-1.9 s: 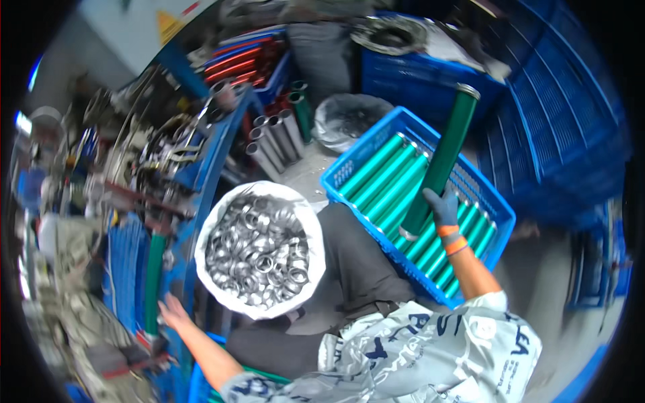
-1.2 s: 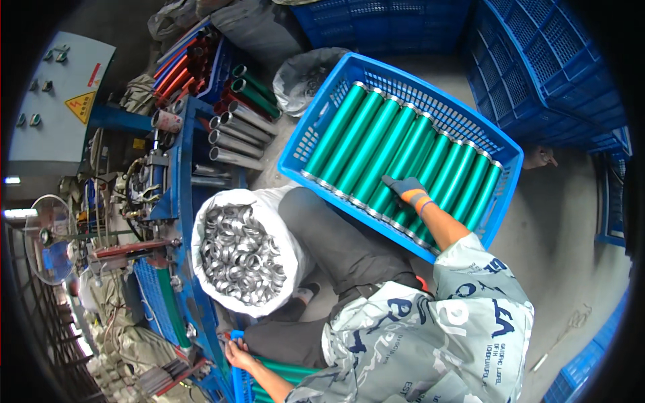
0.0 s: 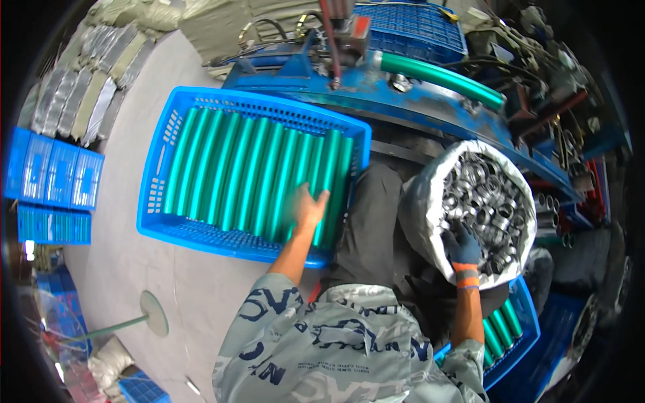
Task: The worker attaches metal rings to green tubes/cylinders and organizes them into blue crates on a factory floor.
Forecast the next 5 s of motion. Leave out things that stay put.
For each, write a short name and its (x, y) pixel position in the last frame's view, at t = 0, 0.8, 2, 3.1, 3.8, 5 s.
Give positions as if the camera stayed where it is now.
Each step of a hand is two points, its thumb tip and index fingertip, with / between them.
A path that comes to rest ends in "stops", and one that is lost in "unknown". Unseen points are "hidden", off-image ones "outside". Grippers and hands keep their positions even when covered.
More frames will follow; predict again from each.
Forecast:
green metal tube: (326, 188) (417, 173) (440, 259) (449, 241) (431, 226) (384, 175)
silver metal ring: hidden (490, 245) (511, 280) (486, 235) (329, 172) (275, 173)
silver metal ring: hidden hidden hidden hidden (495, 262) (461, 179)
left hand: (334, 193)/(315, 186) (384, 205)/(381, 174) (411, 261)/(432, 240) (416, 260)/(429, 227) (407, 210)/(417, 203) (338, 167)/(353, 166)
right hand: (451, 234)/(460, 223) (493, 251)/(482, 246) (502, 284)/(509, 246) (508, 237)/(514, 225) (519, 273)/(512, 240) (450, 200)/(473, 148)

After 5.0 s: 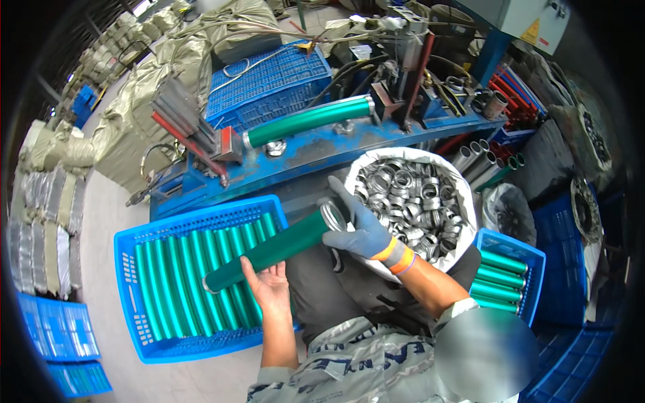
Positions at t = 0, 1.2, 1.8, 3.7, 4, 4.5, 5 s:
green metal tube: (308, 119) (530, 174) (510, 208) hidden hidden hidden hidden
green metal tube: (272, 251) (298, 117) (309, 117) stops
silver metal ring: (208, 285) (227, 141) (245, 139) stops
silver metal ring: (333, 217) (367, 98) (373, 104) stops
left hand: (243, 260)/(257, 250) (299, 113)/(296, 119) (307, 129)/(308, 134) (274, 279)/(257, 271) (274, 283)/(256, 274) (284, 272)/(269, 265) (283, 268)/(267, 264)
right hand: (329, 241)/(331, 183) (490, 231)/(500, 204) (484, 259)/(486, 236) (427, 258)/(438, 252) (441, 234)/(450, 207) (448, 237)/(456, 228) (429, 244)/(437, 241)

